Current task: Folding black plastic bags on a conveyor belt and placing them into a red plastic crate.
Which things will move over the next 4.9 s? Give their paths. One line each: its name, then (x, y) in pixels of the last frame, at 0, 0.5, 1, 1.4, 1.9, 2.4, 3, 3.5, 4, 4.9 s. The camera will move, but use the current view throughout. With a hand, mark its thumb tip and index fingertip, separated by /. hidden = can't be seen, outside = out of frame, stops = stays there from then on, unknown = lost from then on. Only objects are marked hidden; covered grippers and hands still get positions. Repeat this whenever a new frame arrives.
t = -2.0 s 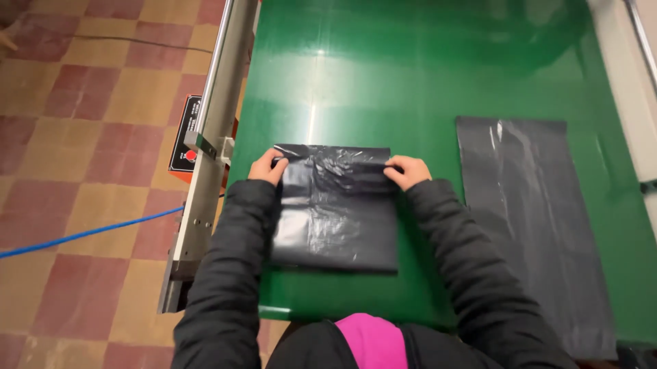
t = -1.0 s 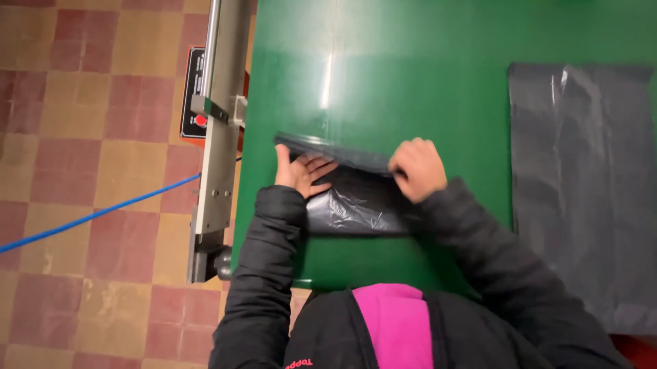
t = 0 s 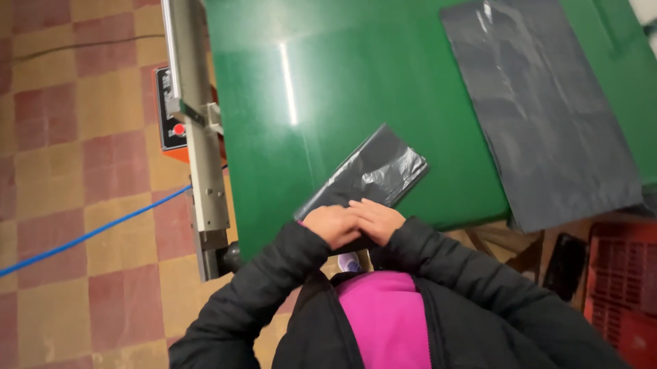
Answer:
black plastic bag: (364, 182) (410, 180) (447, 190) stops
black plastic bag: (540, 111) (540, 111) (587, 124) (572, 121) (544, 105) (509, 97) (527, 96) (549, 103) (537, 133) (568, 125)
left hand: (355, 231)/(356, 222) (379, 167)/(367, 169) (557, 233)/(582, 217) (553, 234)/(582, 211) (532, 99)/(531, 93) (460, 53)/(446, 46) (438, 68)/(466, 78) (514, 144)/(522, 121) (532, 146)/(515, 149) (559, 124)/(557, 115)
right hand: (360, 226)/(348, 213) (426, 201)/(422, 198) (530, 255)/(529, 243) (566, 240)/(558, 225) (641, 114)/(644, 93) (550, 28)/outside (587, 91)/(587, 83) (580, 128)/(580, 114) (522, 173)/(519, 161) (565, 148)/(569, 133)

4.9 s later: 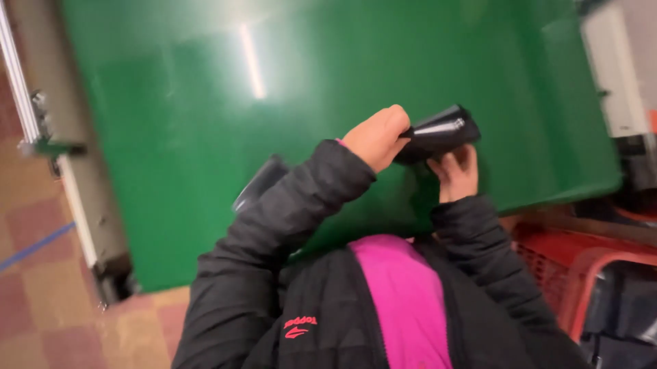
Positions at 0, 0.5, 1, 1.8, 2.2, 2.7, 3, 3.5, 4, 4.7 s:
black plastic bag: (260, 184) (277, 200) (291, 212) outside (513, 345) hidden hidden hidden hidden hidden
black plastic bag: (436, 135) (304, 201) (303, 218) outside (506, 339) (529, 350) hidden hidden hidden hidden
black plastic bag: hidden hidden hidden hidden hidden (204, 184) (204, 184) (177, 167) (199, 177) (211, 152)
left hand: (404, 141)/(400, 131) (276, 193)/(261, 174) (295, 202)/(278, 189) (421, 305)/(432, 295) (421, 316)/(429, 306) (382, 310)/(384, 302) (322, 296)/(320, 275) (181, 278)/(166, 253) (143, 238)/(143, 231) (134, 109)/(127, 109)
right hand: (440, 158)/(445, 142) (317, 207)/(322, 192) (312, 224)/(327, 194) outside outside (502, 339)/(519, 323) (548, 333)/(552, 318) (267, 291)/(253, 263) (298, 209)/(296, 202) (230, 78)/(231, 73)

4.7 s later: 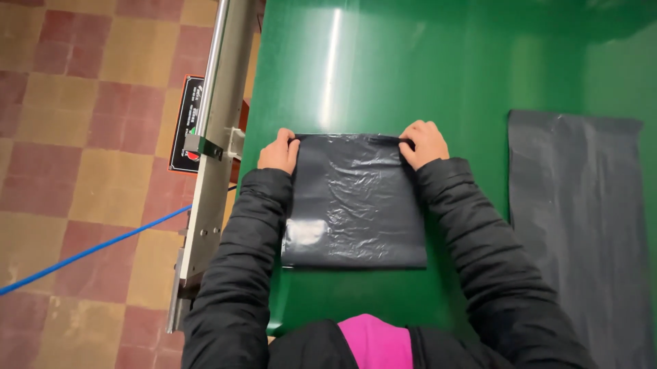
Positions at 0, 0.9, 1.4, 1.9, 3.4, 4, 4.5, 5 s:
black plastic bag: (354, 202) (362, 226) (370, 242) (415, 243) hidden (415, 237) stops
black plastic bag: (582, 231) (582, 231) (582, 231) (582, 231) (550, 221) (541, 213) (555, 234) (562, 258)
left hand: (298, 141)/(291, 138) (282, 196)/(301, 186) (316, 258)/(314, 258) (394, 211)/(392, 233) (531, 172)/(530, 163) (547, 181)/(531, 172) (500, 195)/(494, 189) (523, 293)/(520, 288)
right hand: (401, 144)/(403, 139) (407, 255)/(403, 252) (397, 283)/(387, 265) (404, 274)/(400, 270) outside (608, 167)/(611, 157) (636, 286)/(638, 283) (550, 309)/(555, 288)

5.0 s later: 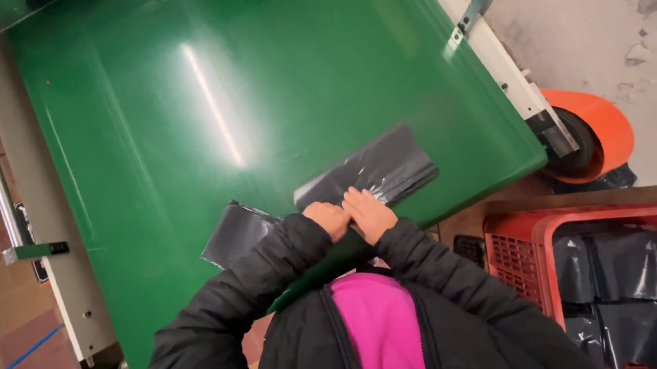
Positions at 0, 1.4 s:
black plastic bag: (368, 176) (221, 222)
left hand: (342, 223)/(340, 220) (211, 208)/(193, 203)
right hand: (356, 223)/(345, 204) (255, 227)/(259, 204)

